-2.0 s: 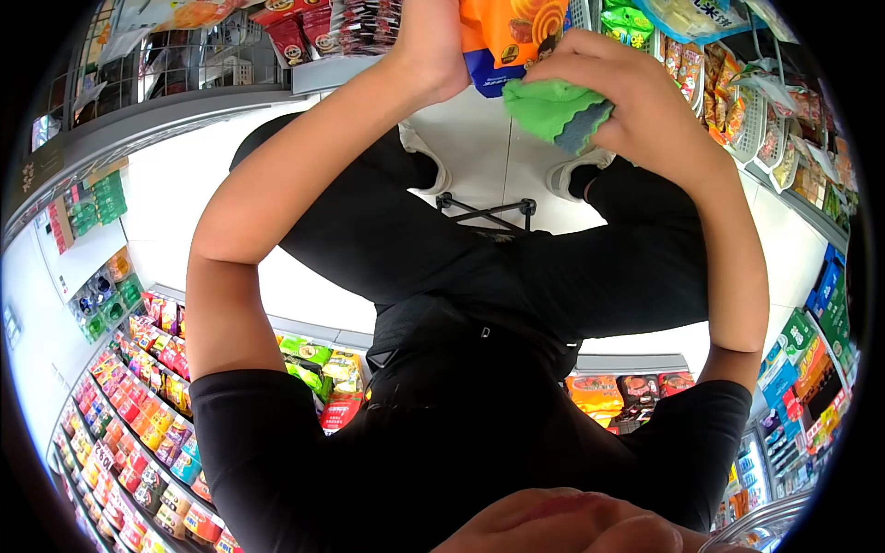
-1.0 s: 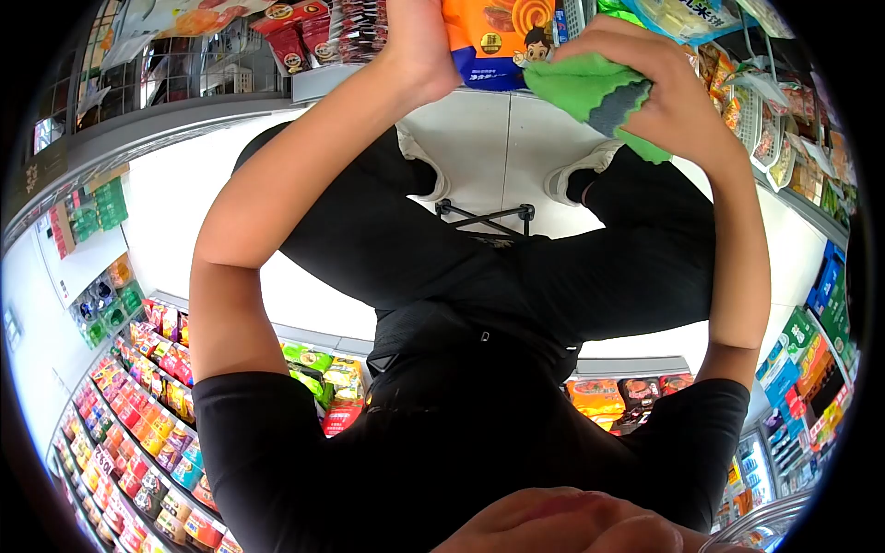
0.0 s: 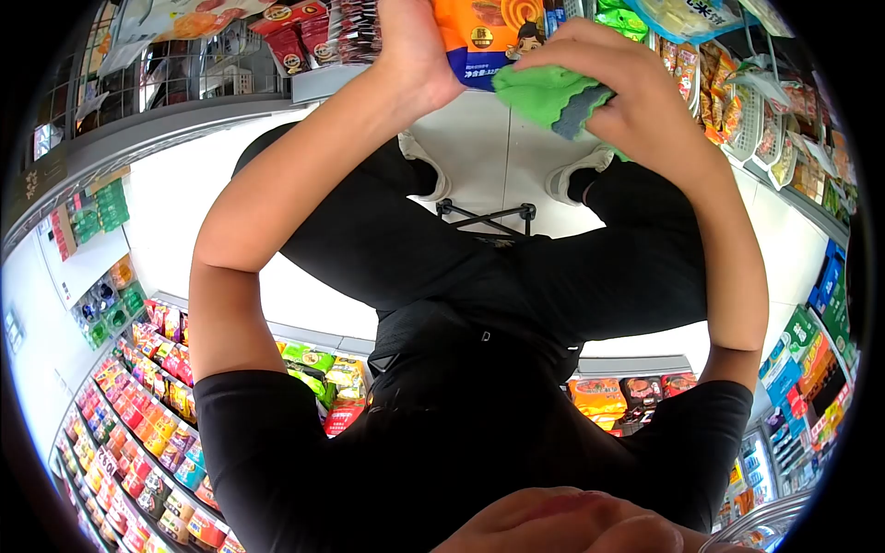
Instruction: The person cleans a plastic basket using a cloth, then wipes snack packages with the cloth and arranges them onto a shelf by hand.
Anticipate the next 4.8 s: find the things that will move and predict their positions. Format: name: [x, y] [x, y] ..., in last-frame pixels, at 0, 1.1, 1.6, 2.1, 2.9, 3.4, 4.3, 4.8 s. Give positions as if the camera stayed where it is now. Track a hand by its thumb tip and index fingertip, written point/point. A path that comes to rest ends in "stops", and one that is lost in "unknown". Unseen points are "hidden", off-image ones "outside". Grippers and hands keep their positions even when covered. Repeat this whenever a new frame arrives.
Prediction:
green and gray cleaning cloth: [549, 98] [590, 63] [634, 56] [643, 41] outside outside [601, 8] [576, 15]
orange and blue snack bag: [488, 32] [508, 23] [570, 15] [526, 15] [544, 19] [551, 42] [561, 52] [552, 56]
left hand: outside outside outside [539, 21]/outside [566, 24]/outside [571, 35]/outside outside outside
right hand: [588, 96]/[524, 64] [592, 12]/[584, 14] outside/[606, 5] [643, 13]/[636, 1] [625, 17]/outside [610, 11]/outside [616, 14]/outside [591, 40]/outside

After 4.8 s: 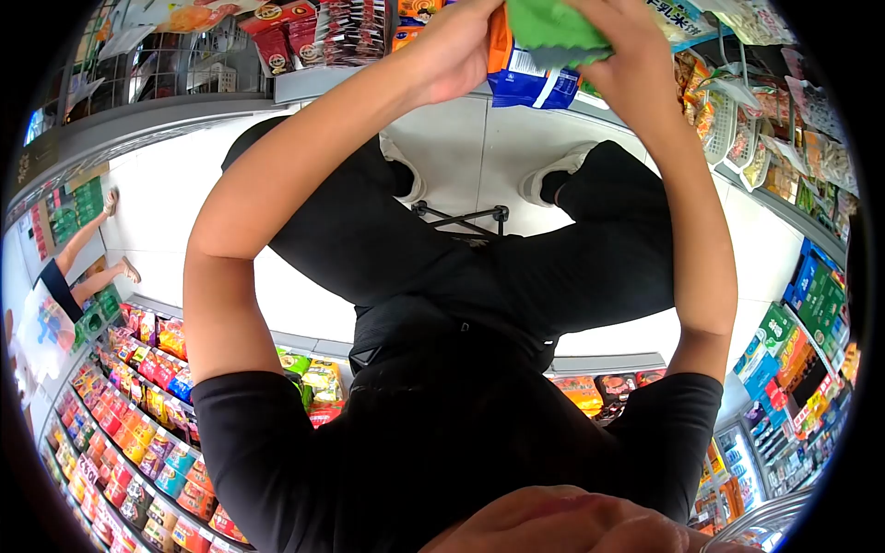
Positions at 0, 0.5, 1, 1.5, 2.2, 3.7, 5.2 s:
green and gray cleaning cloth: [556, 28] [521, 82] [552, 47] [532, 81] [584, 33] [578, 61] [587, 75]
orange and blue snack bag: [531, 64] [507, 14] [489, 24] outside [504, 17] [415, 87] [430, 55]
left hand: outside/[548, 1] outside outside outside outside [432, 82]/[401, 36] [441, 62]/[400, 31]
right hand: [568, 49]/outside [541, 83]/[510, 41] [565, 59]/[551, 15] [552, 82]/[520, 40] [590, 42]/outside [583, 67]/[584, 43] [584, 66]/[582, 47]

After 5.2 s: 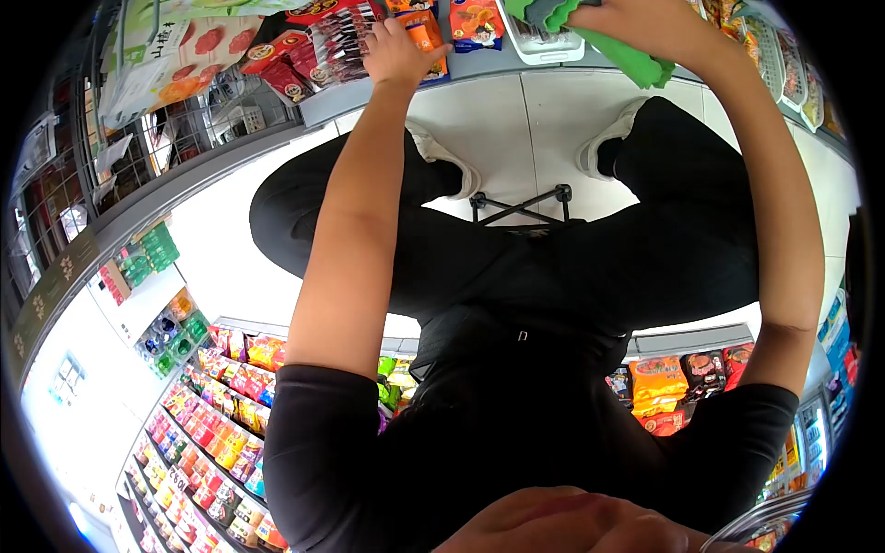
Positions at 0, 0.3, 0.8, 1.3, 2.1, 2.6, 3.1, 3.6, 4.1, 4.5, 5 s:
green and gray cleaning cloth: [588, 28] [580, 19] [573, 6] [571, 5] [578, 6] [577, 6] [579, 11] [585, 7] [581, 0] outside [586, 3]
orange and blue snack bag: [426, 50] [427, 54] [413, 72] [413, 72] [413, 72] [451, 103] [441, 110] [428, 50] [416, 52] stops
left hand: [448, 50]/[393, 31] [431, 32]/[396, 22] [428, 13]/[416, 6] [413, 10]/[407, 4] [401, 1]/outside [449, 102]/[445, 80] [429, 97]/[430, 84] [425, 35]/[428, 24] outside outside outside
right hand: [579, 18]/outside [582, 18]/outside [585, 10]/outside [581, 12]/outside [585, 13]/outside [595, 16]/outside [592, 19]/outside [598, 17]/outside stops

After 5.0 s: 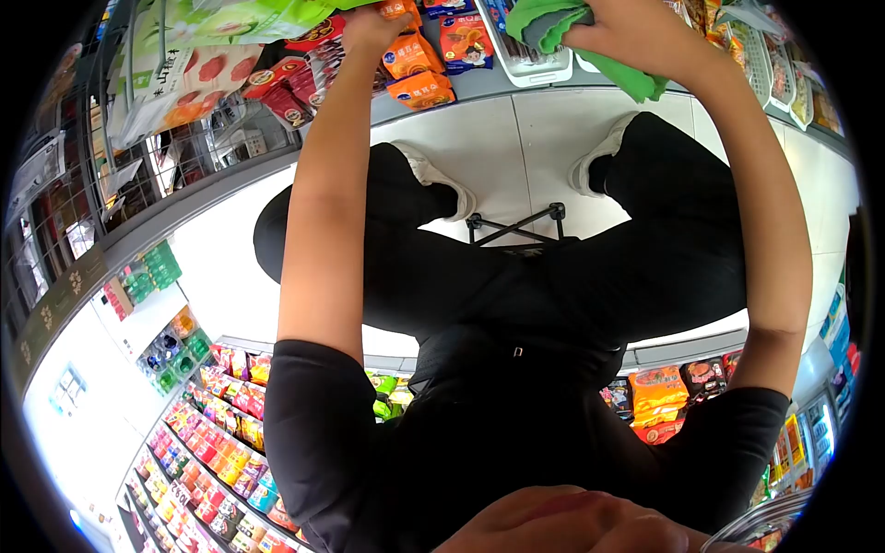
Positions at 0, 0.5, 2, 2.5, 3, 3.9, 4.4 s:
green and gray cleaning cloth: [564, 30] [572, 31] [511, 32] [490, 59] [488, 30] [456, 150] [472, 124]
orange and blue snack bag: [398, 14] [375, 12] [453, 112] [457, 130] [472, 113] [456, 54] [431, 51]
left hand: [408, 3]/outside [355, 11]/[340, 11] [401, 51]/[470, 40] [431, 53]/[489, 47] [425, 39]/[483, 40] [400, 29]/[467, 21] [381, 26]/outside
right hand: [574, 37]/[563, 9] [581, 33]/[572, 5] [520, 37]/outside [503, 63]/outside [501, 53]/outside [500, 131]/[409, 113] [519, 114]/[420, 88]

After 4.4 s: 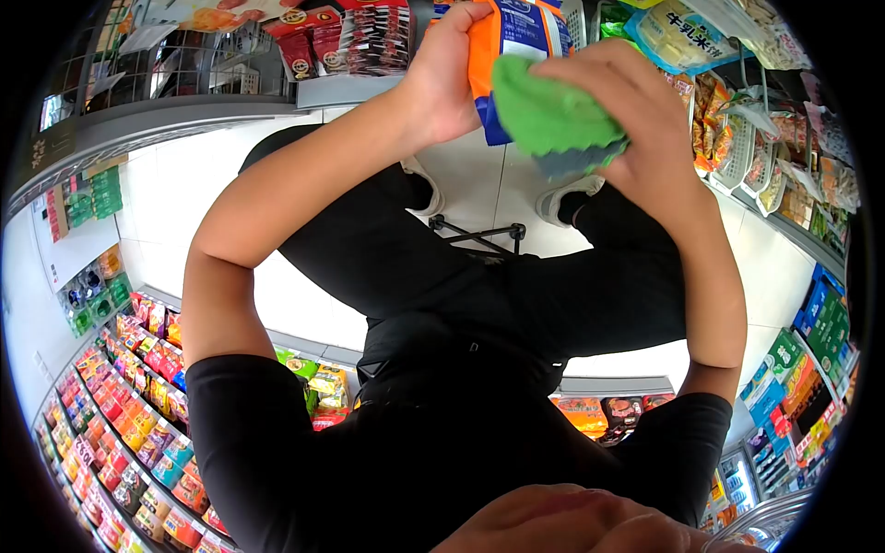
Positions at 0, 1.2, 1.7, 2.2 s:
green and gray cleaning cloth: [556, 119] [619, 63] [616, 62] [614, 83]
orange and blue snack bag: [514, 50] [523, 88] [529, 88] [531, 86]
left hand: [490, 11]/[553, 17] [505, 14]/[563, 43] [511, 15]/[557, 35] [503, 13]/[557, 33]
right hand: [584, 127]/[545, 74] [630, 76]/[618, 11] [611, 71]/[614, 22] [621, 72]/[615, 26]

